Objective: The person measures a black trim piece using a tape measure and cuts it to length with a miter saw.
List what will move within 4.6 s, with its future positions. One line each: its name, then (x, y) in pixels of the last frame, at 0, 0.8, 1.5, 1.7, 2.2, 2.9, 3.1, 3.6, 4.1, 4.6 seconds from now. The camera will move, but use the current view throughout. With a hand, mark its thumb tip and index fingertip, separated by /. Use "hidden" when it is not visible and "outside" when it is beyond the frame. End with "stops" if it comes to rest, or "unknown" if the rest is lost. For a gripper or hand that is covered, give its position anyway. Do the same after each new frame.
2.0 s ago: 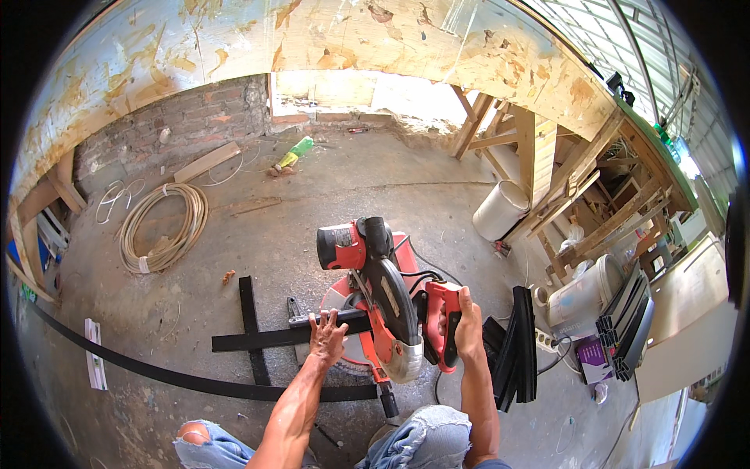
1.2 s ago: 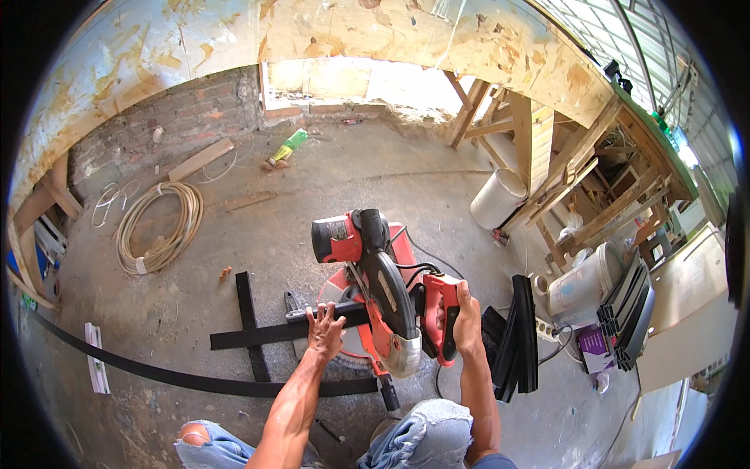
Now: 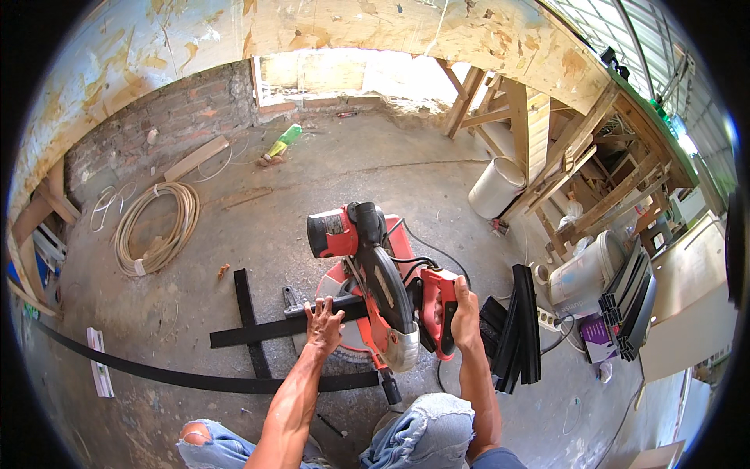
short black trim piece: (287, 327) (286, 327) (279, 326) (279, 327) (282, 324) (280, 325) (279, 324) (282, 323) (286, 320) (261, 318)
black and yellow tape measure: hidden hidden hidden hidden hidden hidden hidden hidden (443, 419) (459, 412)
red and black miter saw: (379, 288) (375, 290) (376, 291) (374, 291) (378, 285) (375, 292) (379, 284) (383, 266) (380, 261) (380, 261)
left hand: (342, 328)/(340, 316) (339, 329)/(339, 317) (336, 329)/(334, 316) (334, 328)/(333, 315) (332, 327)/(333, 316) (332, 327)/(330, 313) (333, 326)/(332, 312) (327, 329)/(330, 308) (268, 323)/(260, 330) (230, 306)/(232, 308)
right hand: (466, 276)/(437, 298) (461, 284)/(434, 302) (452, 302)/(429, 315) (450, 309)/(429, 322) (452, 282)/(431, 302) (451, 307)/(428, 321) (445, 268)/(427, 291) (419, 188)/(414, 214) (458, 352)/(466, 342) (416, 425)/(431, 406)

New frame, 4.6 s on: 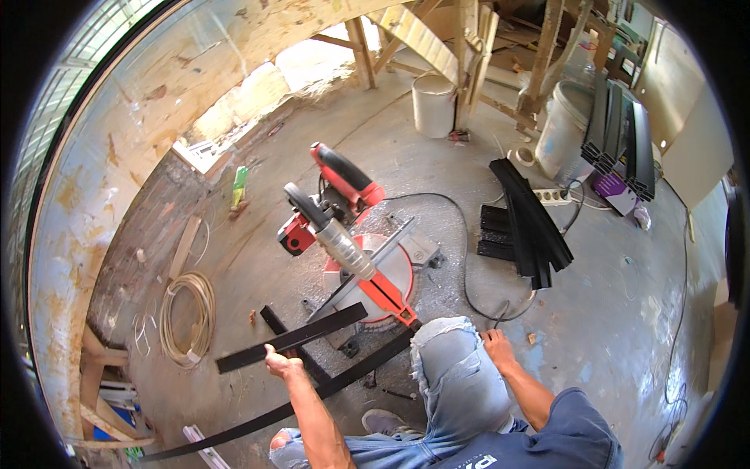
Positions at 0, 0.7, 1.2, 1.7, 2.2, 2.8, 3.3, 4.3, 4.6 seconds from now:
short black trim piece: (293, 338) (219, 352) (228, 350) (213, 371) (239, 357) (233, 366) (239, 372) stops
black and yellow tape measure: (472, 338) (427, 307) (264, 345) (355, 318) (330, 343) (327, 352) (344, 311) (353, 307) (354, 307)
left hand: (263, 343)/(267, 343) (226, 340)/(228, 335) (256, 335)/(255, 328) (190, 355)/(197, 355) (203, 367)/(227, 337) (201, 379)/(230, 345) (168, 415)/(183, 390) stops
right hand: (476, 357)/(481, 333) (456, 311)/(447, 260) (277, 357)/(253, 318) (373, 320)/(358, 300) (350, 334)/(339, 321) (342, 347)/(333, 333) (359, 320)/(340, 297) stops

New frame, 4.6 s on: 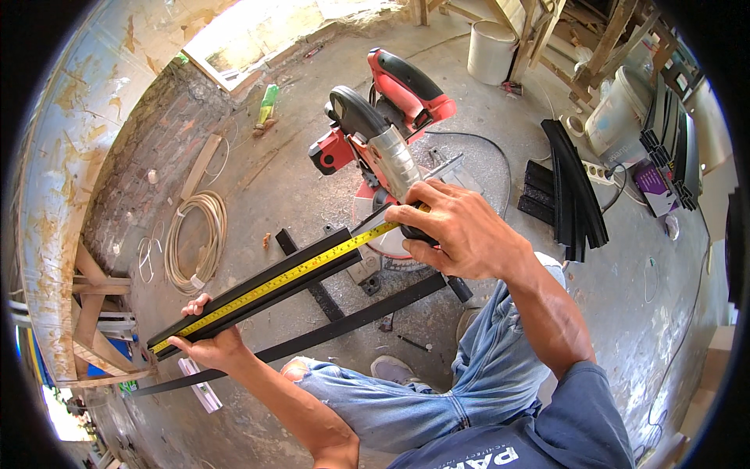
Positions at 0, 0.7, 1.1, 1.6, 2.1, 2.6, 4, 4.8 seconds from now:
short black trim piece: (255, 294) (255, 295) (245, 307) (266, 303) (369, 281) (409, 277) (575, 180) (579, 169)
black and yellow tape measure: (421, 227) (415, 229) (405, 219) (536, 265) (522, 300) (509, 328) stops
left hand: (165, 339)/(186, 314) (165, 339)/(186, 314) (157, 341)/(182, 301) (179, 313)/(211, 288) (385, 289)/(361, 288) (399, 293)/(386, 287) (308, 312)/(303, 298) (332, 339)/(309, 312)
right hand: (413, 247)/(394, 213) (410, 250)/(390, 216) (397, 244)/(383, 207) (519, 270)/(533, 248) (522, 261)/(523, 260) (423, 275)/(420, 265) (589, 199)/(601, 197) (513, 241)/(510, 229)

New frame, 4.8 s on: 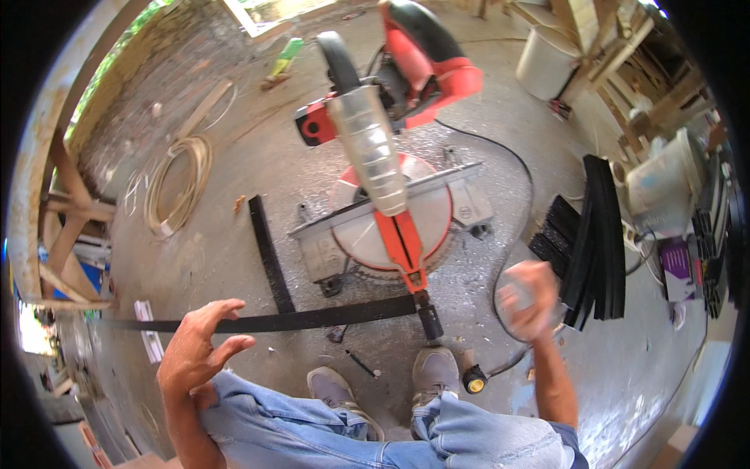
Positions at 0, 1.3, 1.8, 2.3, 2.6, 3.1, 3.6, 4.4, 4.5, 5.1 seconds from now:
black and yellow tape measure: (473, 380) (473, 380) (473, 380) (496, 353) (540, 291) hidden hidden hidden hidden hidden
long black trim strip: (252, 324) (231, 304) hidden hidden hidden hidden hidden hidden hidden hidden
left hand: (253, 346)/(237, 306) (223, 363)/(212, 322) (229, 340)/(235, 307) (303, 328)/(296, 301) (308, 325)/(302, 319) (47, 304)/(67, 320) (31, 176)/(29, 186) (34, 175)/(28, 198) stops
right hand: (511, 291)/(512, 276) (348, 288)/(338, 270) (412, 343)/(412, 321) (462, 387)/(477, 377) (502, 395)/(513, 384) unknown

